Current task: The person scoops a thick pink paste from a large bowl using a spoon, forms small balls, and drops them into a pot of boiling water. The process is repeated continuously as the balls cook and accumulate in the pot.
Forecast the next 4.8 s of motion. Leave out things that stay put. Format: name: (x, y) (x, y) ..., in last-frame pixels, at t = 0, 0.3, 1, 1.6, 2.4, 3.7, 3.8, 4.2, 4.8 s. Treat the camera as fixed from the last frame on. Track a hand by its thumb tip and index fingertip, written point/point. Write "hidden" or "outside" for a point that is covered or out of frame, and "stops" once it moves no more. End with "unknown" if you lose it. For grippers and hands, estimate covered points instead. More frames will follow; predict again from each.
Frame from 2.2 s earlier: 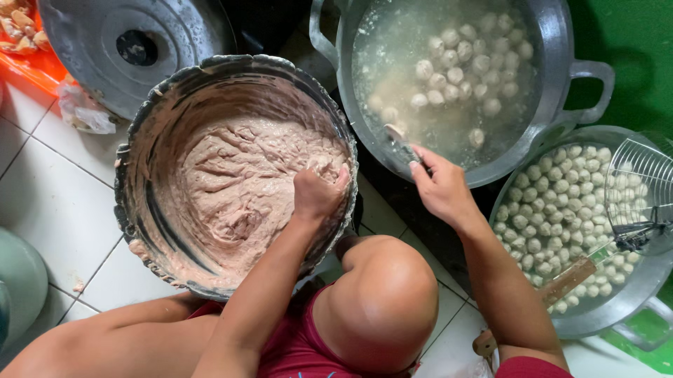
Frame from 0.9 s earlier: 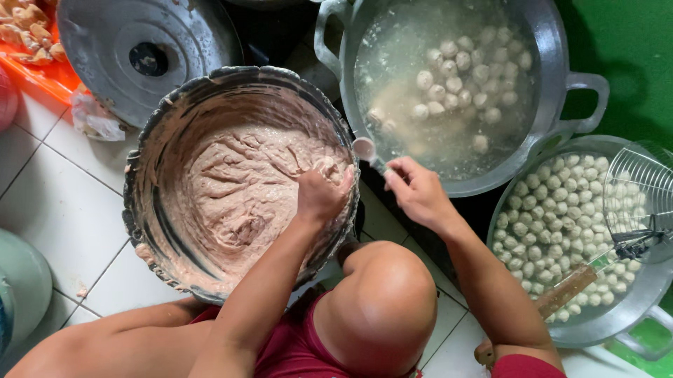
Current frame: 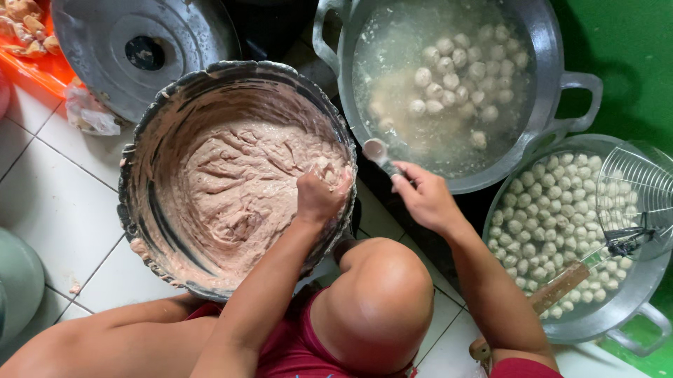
small metal spoon: (386, 163) (355, 187) (414, 141) (369, 177) (353, 187) (371, 175) (364, 176) (374, 171) (357, 181)
left hand: (347, 172)/(334, 170) (349, 183)/(341, 177) (345, 161)/(336, 163) (348, 170)/(336, 168) (341, 183)/(333, 181) (354, 168)/(348, 163) (353, 171)/(345, 162) (351, 169)/(335, 166) (346, 176)/(338, 172)
right hand: (394, 177)/(389, 162) (370, 203)/(358, 185) (419, 160)/(423, 150) (380, 190)/(372, 181) (367, 200)/(353, 186) (387, 190)/(381, 179) (379, 191)/(372, 174) (388, 186)/(377, 172) (372, 197)/(363, 175)

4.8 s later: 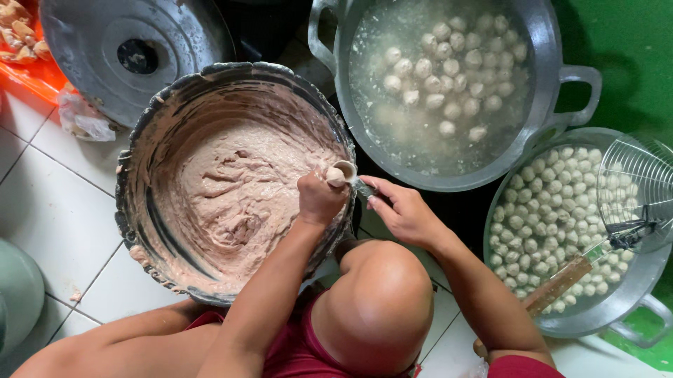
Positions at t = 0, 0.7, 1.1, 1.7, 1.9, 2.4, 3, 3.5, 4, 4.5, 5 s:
small metal spoon: (356, 183) (402, 130) (411, 125) (359, 180) (388, 151) (351, 184) (397, 143) (358, 183) (409, 137) (355, 187) (397, 148)
left hand: (346, 176)/(337, 172) (298, 203)/(272, 198) (336, 172)/(317, 172) (344, 176)/(327, 174) (340, 170)/(321, 167) (345, 176)/(344, 173) (343, 171)/(328, 172) (346, 176)/(334, 168) (343, 172)/(330, 174) (345, 173)/(342, 174) (347, 170)/(334, 172)
right hand: (373, 198)/(363, 176) (405, 148)/(405, 123) (414, 145)/(419, 130) (375, 192)/(363, 184) (400, 168)/(397, 153) (366, 197)/(356, 177) (402, 163)/(402, 144) (374, 197)/(360, 180) (411, 156)/(414, 140) (368, 198)/(357, 190) (401, 165)/(398, 148)

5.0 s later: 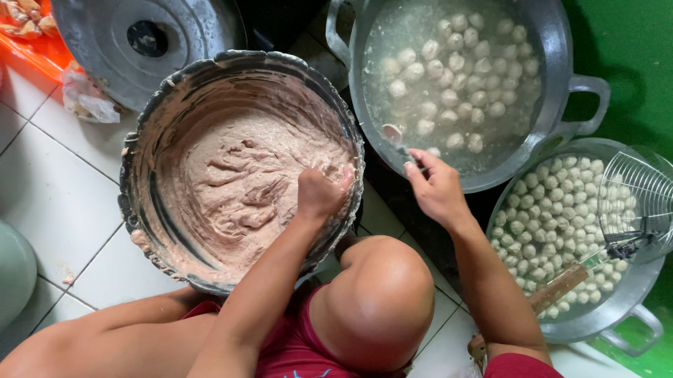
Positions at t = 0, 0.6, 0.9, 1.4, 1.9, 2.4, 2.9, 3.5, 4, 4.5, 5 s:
small metal spoon: (402, 149) (389, 156) (416, 137) (358, 188) (398, 153) (365, 182) (413, 142) (353, 187) (419, 142) (363, 185) (403, 150)
left hand: (351, 168)/(337, 169) (348, 173)/(337, 169) (348, 169)/(333, 168) (349, 173)/(343, 175) (350, 171)/(337, 177) (341, 176)/(316, 171) (337, 181)/(318, 173) (346, 179)/(336, 179) (333, 167)/(320, 169) (358, 178)/(353, 174) (305, 148)/(316, 159)
right hand: (405, 166)/(403, 149) (396, 172)/(393, 153) (418, 154)/(422, 139) (372, 197)/(363, 190) (402, 169)/(399, 151) (377, 192)/(366, 174) (414, 154)/(417, 135) (367, 199)/(354, 186) (418, 161)/(421, 142) (375, 198)/(368, 176) (408, 168)/(408, 147)

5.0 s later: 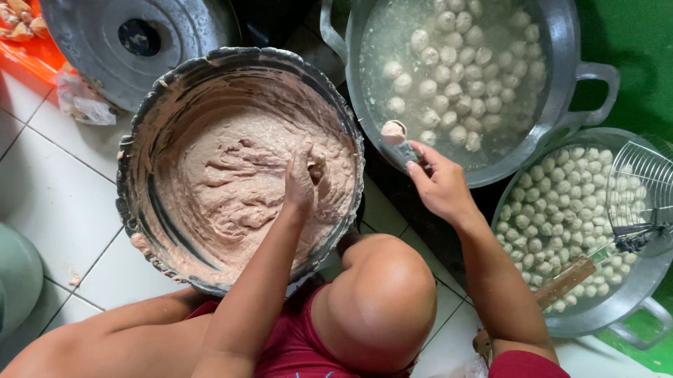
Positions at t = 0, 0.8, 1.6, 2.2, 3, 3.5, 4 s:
small metal spoon: (405, 147) (418, 148) (379, 177) (381, 166) (367, 183) (410, 143) (369, 178)
left hand: (305, 146)/(317, 157) (337, 176)/(330, 180) (361, 172)/(348, 170) (347, 170)/(328, 172) (357, 174)/(345, 171) (349, 164)/(338, 165) (357, 169)/(343, 169)
right hand: (410, 166)/(411, 144) (423, 164)/(426, 146) (392, 192)/(382, 170) (397, 180)/(386, 161) (382, 197)/(367, 180) (414, 162)/(413, 145) (383, 191)/(371, 179)

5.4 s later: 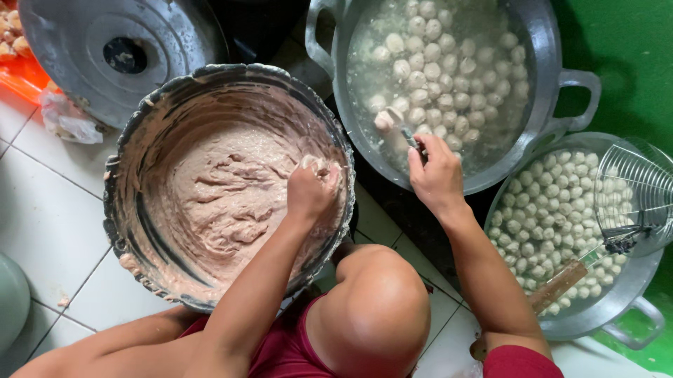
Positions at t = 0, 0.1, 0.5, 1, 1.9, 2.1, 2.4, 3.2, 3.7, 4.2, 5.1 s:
small metal spoon: (406, 132) (398, 143) (355, 185) (391, 150) (409, 142) (390, 160) (354, 184) (359, 183) (391, 152) (350, 188) (365, 177)
left hand: (337, 168)/(325, 172) (341, 166)/(331, 171) (349, 175)/(339, 173) (344, 169)/(331, 172) (332, 144)/(319, 149) (347, 163)/(337, 169) (347, 174)/(340, 172) (351, 177)/(343, 178) (345, 171)/(327, 174) (350, 183)/(343, 180) (348, 173)/(338, 168)
right hand: (410, 150)/(415, 138) (402, 161)/(405, 151) (370, 198)/(361, 189) (399, 168)/(398, 153) (416, 160)/(419, 144) (399, 175)/(400, 163) (368, 196)/(364, 180) (372, 197)/(360, 173) (401, 169)/(397, 141) (365, 199)/(352, 186) (384, 191)/(378, 173)

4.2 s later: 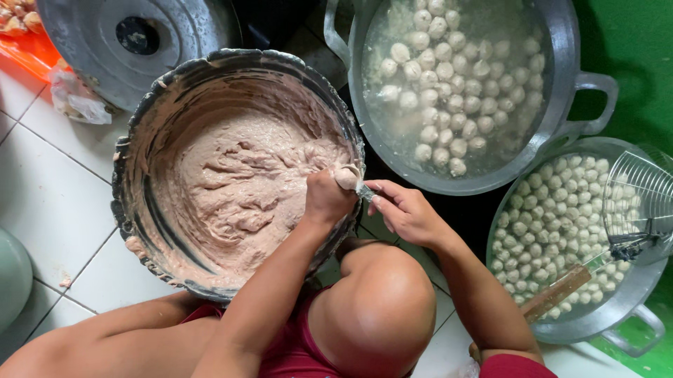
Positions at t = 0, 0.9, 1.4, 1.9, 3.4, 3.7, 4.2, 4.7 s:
small metal spoon: (361, 188) (376, 178) (393, 160) (407, 151) (386, 165) (407, 153) (375, 177) (416, 145)
left hand: (360, 183)/(353, 179) (359, 173)/(350, 167) (354, 174)/(333, 170) (355, 170)/(346, 171) (347, 172)/(328, 172) (353, 172)/(341, 173) (350, 168)/(330, 162) (353, 161)/(342, 168)
right hand: (375, 200)/(363, 186) (395, 193)/(390, 174) (403, 177)/(399, 161) (411, 168)/(414, 159) (398, 179)/(393, 161) (412, 170)/(407, 152) (388, 190)/(378, 176) (419, 164)/(423, 152)

